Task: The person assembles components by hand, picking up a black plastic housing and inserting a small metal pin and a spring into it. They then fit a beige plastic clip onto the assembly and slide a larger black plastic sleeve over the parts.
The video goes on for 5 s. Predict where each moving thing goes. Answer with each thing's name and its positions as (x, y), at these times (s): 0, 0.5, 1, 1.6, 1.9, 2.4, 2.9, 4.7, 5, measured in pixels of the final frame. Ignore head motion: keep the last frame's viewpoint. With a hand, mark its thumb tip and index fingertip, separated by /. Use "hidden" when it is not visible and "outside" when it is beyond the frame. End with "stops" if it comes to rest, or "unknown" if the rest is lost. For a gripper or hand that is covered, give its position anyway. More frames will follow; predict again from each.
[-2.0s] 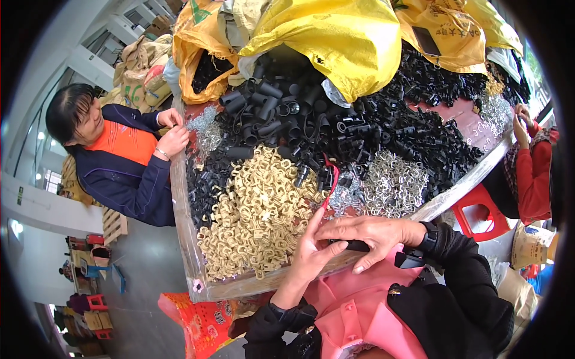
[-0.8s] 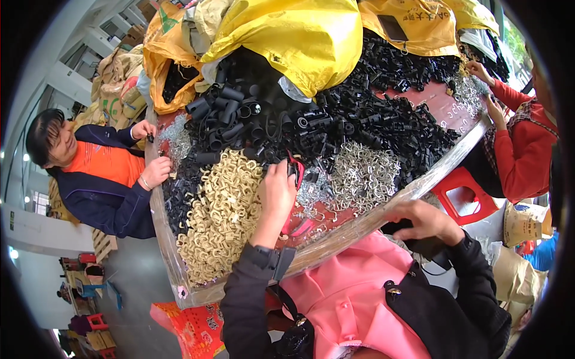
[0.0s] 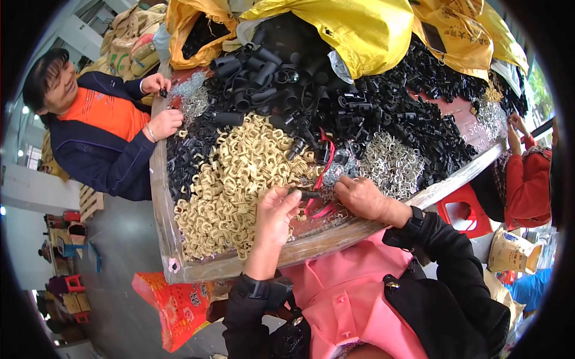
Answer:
black plastic housing: (305, 194) (329, 197) (331, 207) (313, 197) (318, 201) (336, 203) (340, 211) (333, 193) (332, 195)
left hand: (294, 191)/(291, 185) (322, 192)/(329, 189) (342, 204)/(339, 201) (326, 195)/(327, 198) (332, 200)/(333, 203) (334, 206)/(341, 194) (332, 208)/(337, 199) (326, 204)/(333, 195) (324, 207)/(326, 196)
right hand: (343, 196)/(343, 192) (349, 189)/(343, 188) (345, 196)/(337, 192) (343, 197)/(340, 188) (343, 211)/(341, 201) (352, 213)/(351, 205) (351, 217)/(349, 210) (352, 191)/(348, 198) (345, 198)/(348, 209)

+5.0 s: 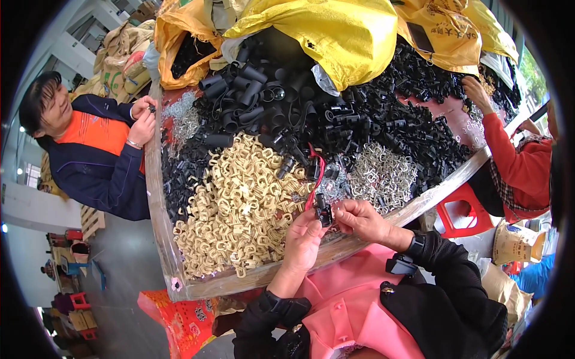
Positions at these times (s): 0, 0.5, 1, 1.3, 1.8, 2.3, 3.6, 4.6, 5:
black plastic housing: (323, 210) (322, 215) (321, 217) (322, 220) (325, 216) (331, 221) (317, 201) (314, 211) (317, 214)
red fabric strap: (320, 179) (320, 179) (320, 179) (320, 179) (320, 179) (320, 179) (316, 188) (350, 127) (350, 127)
small metal hook pin: (332, 207) (330, 216) (332, 220) (332, 222) (334, 216) hidden hidden hidden hidden
left hand: (316, 222)/(318, 211) (317, 228)/(317, 213) (314, 229)/(316, 217) (311, 231)/(317, 219) (318, 225)/(324, 215) (324, 232)/(329, 221) (312, 214)/(314, 206) (307, 221)/(312, 212) (309, 224)/(315, 215)
right hand: (337, 212)/(340, 223) (337, 212)/(338, 217) (341, 215)/(340, 220) (340, 222)/(339, 224) (342, 220)/(345, 219) (340, 234)/(342, 229) (334, 222)/(326, 209) (332, 223)/(329, 214) (335, 224)/(336, 219)

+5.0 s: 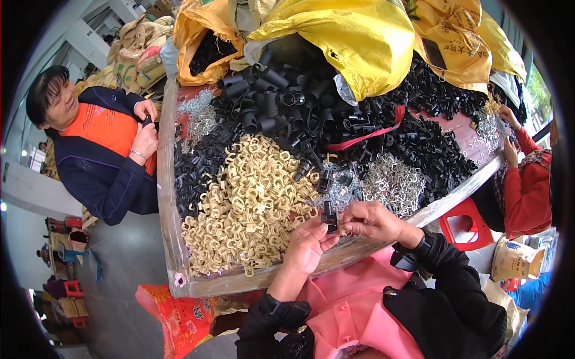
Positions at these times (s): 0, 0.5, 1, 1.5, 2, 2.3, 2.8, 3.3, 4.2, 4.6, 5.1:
black plastic housing: (330, 217) (335, 218) (322, 210) (320, 205) (323, 205) (332, 207) (339, 209) (308, 173) (322, 212) (317, 224) (315, 237)
beige plastic clip: (342, 231) (337, 230) (328, 216) (322, 213) (325, 212) (330, 219) hidden hidden (312, 216) (306, 228) hidden
small metal spring: hidden hidden hidden hidden (341, 199) (336, 215) hidden hidden hidden hidden hidden
large black plastic sleeve: hidden hidden hidden hidden hidden hidden hidden hidden (388, 157) (351, 210) (337, 234)
left hand: (322, 227)/(327, 218) (329, 232)/(331, 224) (327, 218)/(322, 211) (320, 214)/(318, 210) (322, 213)/(321, 209) (328, 217)/(328, 210) (332, 220)/(340, 215) (311, 182)/(313, 184) (310, 218)/(314, 208) (304, 230)/(308, 219) (317, 239)/(316, 230)
right hand: (347, 227)/(348, 223) (342, 228)/(344, 226) (353, 181)/(353, 179) (352, 180)/(352, 176) (346, 203)/(342, 201) (339, 223)/(337, 212) (343, 224)/(339, 212) (347, 108)/(343, 100) (403, 156)/(386, 141) (349, 219)/(344, 201) (336, 248)/(326, 225)

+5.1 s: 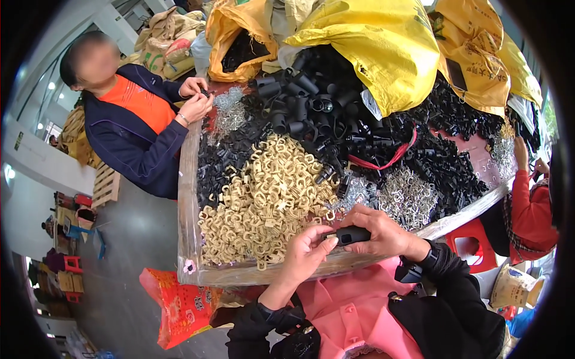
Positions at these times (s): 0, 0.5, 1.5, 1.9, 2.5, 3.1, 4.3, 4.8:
large black plastic sleeve: (353, 235) (346, 238) (413, 239) (431, 258) hidden hidden hidden hidden
black plastic housing: (343, 187) (343, 187) (343, 187) (346, 182) (335, 227) (352, 228) (364, 226) (361, 225)
left hand: (333, 240)/(332, 231) (338, 239)/(334, 227) (349, 239)/(334, 207) (346, 194)/(337, 185) (331, 228)/(332, 223) (347, 230)/(356, 221) (357, 233)/(362, 227) (352, 231)/(357, 227)
right hand: (351, 249)/(343, 226) (342, 250)/(340, 231) (400, 259)/(402, 234) (430, 261)/(434, 251) (358, 235)/(357, 230) (364, 239)/(364, 233) (403, 197)/(405, 195) (405, 194)/(408, 194)

